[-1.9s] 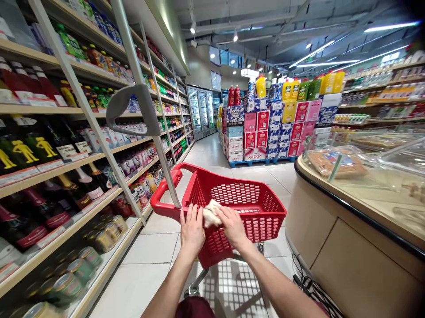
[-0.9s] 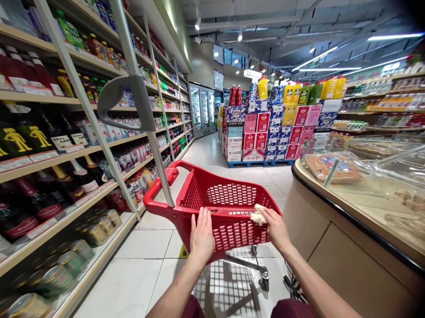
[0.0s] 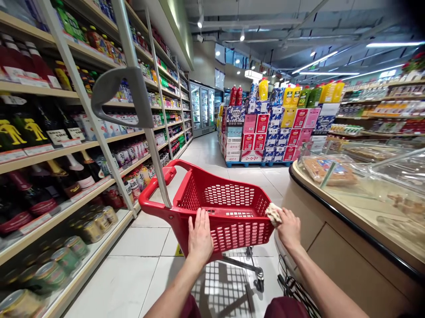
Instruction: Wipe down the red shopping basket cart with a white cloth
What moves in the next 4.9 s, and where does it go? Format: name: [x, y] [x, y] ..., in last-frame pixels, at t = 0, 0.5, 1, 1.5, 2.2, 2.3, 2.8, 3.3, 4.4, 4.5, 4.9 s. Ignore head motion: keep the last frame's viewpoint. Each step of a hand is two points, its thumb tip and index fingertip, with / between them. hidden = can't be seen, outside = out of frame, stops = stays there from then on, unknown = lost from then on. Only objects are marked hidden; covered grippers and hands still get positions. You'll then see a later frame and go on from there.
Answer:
red shopping basket cart: [219, 210] [219, 210] [220, 211] [220, 210] [222, 209] [222, 210] [222, 210] [222, 210] [225, 230] [229, 234] [228, 228]
white cloth: [273, 214] [265, 211] [253, 213] [240, 212] [231, 211] [238, 213] [257, 214] [265, 215] [235, 229] [215, 226] [211, 221]
left hand: [207, 234]/[207, 212] [207, 234]/[207, 212] [209, 235]/[207, 212] [210, 235]/[208, 212] [214, 237]/[212, 213] [213, 237]/[212, 213] [214, 237]/[213, 215] [213, 238]/[213, 214] [181, 260]/[184, 228] [163, 256]/[164, 225] [159, 229]/[161, 202]
right hand: [277, 221]/[270, 211] [267, 221]/[260, 210] [265, 223]/[258, 209] [255, 225]/[246, 210] [246, 227]/[236, 210] [251, 226]/[241, 209] [263, 226]/[255, 209] [266, 227]/[258, 210] [234, 237]/[224, 221] [222, 237]/[211, 220] [211, 224]/[203, 210]

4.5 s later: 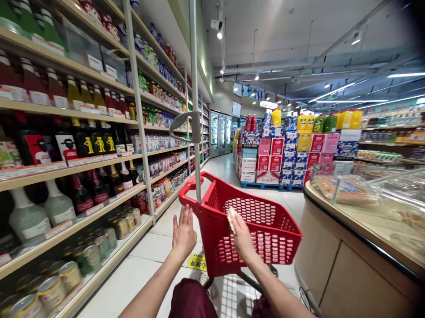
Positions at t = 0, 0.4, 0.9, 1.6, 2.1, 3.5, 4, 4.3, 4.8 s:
white cloth: [231, 219] [227, 214] [205, 219] [187, 169] [189, 198] [194, 227] [202, 242] [213, 248] [223, 241]
left hand: [192, 231]/[194, 209] [189, 213]/[192, 195] [181, 222]/[188, 204] [178, 224]/[184, 203] [178, 226]/[184, 204] [177, 227]/[181, 204] [179, 234]/[184, 209] [191, 246]/[196, 220] [209, 254]/[214, 229]
right hand: [236, 229]/[228, 213] [227, 217]/[221, 205] [213, 218]/[205, 205] [195, 190]/[184, 181] [195, 206]/[185, 198] [199, 241]/[192, 234] [207, 248]/[200, 242] [216, 250]/[208, 243] [234, 251]/[225, 242]

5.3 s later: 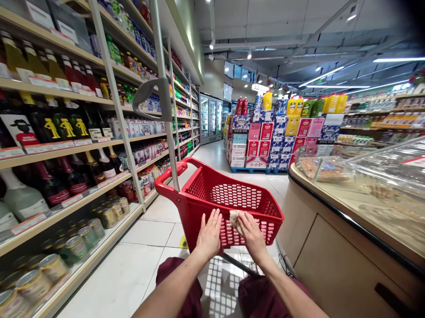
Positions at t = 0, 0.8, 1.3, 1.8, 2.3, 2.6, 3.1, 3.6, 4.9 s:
white cloth: [235, 219] [262, 224] [273, 237] [249, 227] [223, 218] [217, 218] [206, 233] [182, 215] [190, 199]
left hand: [218, 239]/[222, 217] [238, 243]/[246, 222] [246, 243]/[254, 222] [230, 239]/[235, 218] [211, 235]/[216, 213] [203, 234]/[207, 212] [187, 235]/[193, 212] [173, 234]/[176, 211] [182, 208]/[189, 192]
right hand: [243, 235]/[235, 226] [271, 239]/[263, 226] [283, 244]/[277, 230] [258, 240]/[251, 227] [236, 229]/[228, 219] [228, 229]/[218, 221] [211, 228]/[202, 222] [190, 223]/[182, 216] [192, 205]/[191, 191]

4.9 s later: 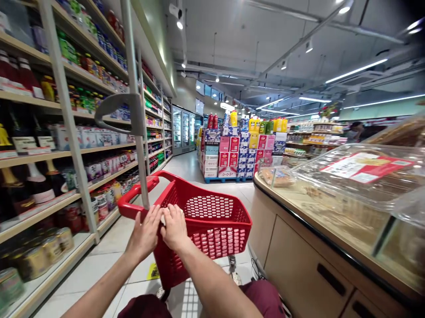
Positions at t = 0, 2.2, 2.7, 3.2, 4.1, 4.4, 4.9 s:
white cloth: [163, 218] [226, 224] [231, 221] [215, 220] [184, 218] [175, 215] [186, 167]
left hand: [153, 231]/[162, 211] [171, 234]/[174, 214] [173, 233]/[175, 213] [175, 238]/[177, 215] [148, 221]/[147, 210] [158, 224]/[157, 215] [180, 231]/[183, 217]
right hand: [165, 225]/[164, 209] [230, 226]/[226, 216] [232, 224]/[224, 217] unknown

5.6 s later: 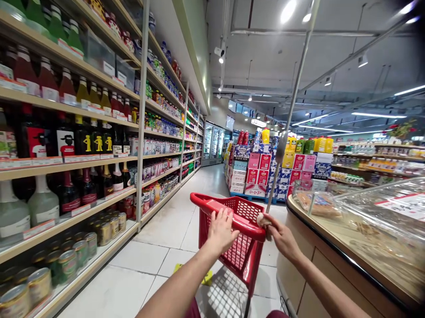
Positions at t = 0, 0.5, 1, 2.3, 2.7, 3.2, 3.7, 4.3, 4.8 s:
white cloth: [262, 220] [264, 221] [261, 215] [230, 208] [222, 209] [239, 213] [249, 213] [224, 210] [221, 209]
left hand: [237, 228]/[232, 212] [237, 226]/[228, 210] [226, 228]/[226, 211] [232, 211]/[232, 209] [225, 207]/[226, 210] [242, 216]/[242, 213] [254, 222]/[256, 217] [232, 217]/[234, 211] [224, 218]/[227, 210]
right hand: [267, 227]/[258, 218] [259, 225]/[250, 214] [258, 222]/[249, 210] [254, 217]/[254, 208] [254, 216]/[253, 207] [260, 215]/[258, 205] [266, 216]/[266, 204] [270, 222]/[267, 210] [257, 219]/[254, 208]

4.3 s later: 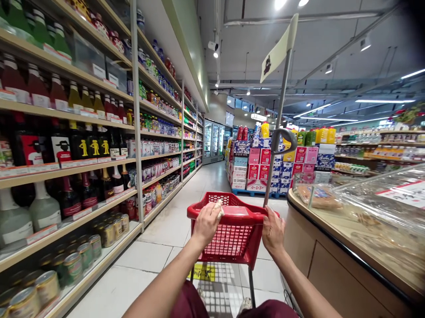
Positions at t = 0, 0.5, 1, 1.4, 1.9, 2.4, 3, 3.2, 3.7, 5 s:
white cloth: [218, 208] [215, 208] [231, 209] [228, 214] [236, 211] [223, 212] [264, 213] [273, 207] [259, 212] [241, 208]
left hand: [226, 215]/[229, 209] [219, 217]/[222, 209] [235, 218]/[238, 212] [229, 217]/[232, 210] [242, 221]/[245, 215] [222, 229]/[217, 208] stops
right hand: [266, 219]/[264, 207] [253, 216]/[250, 206] [250, 216]/[248, 204] [254, 216]/[251, 205] [252, 214]/[248, 202] [228, 218]/[225, 210] [272, 215]/[269, 208] [279, 214]/[274, 203] [264, 215]/[257, 211] [244, 216]/[241, 206]

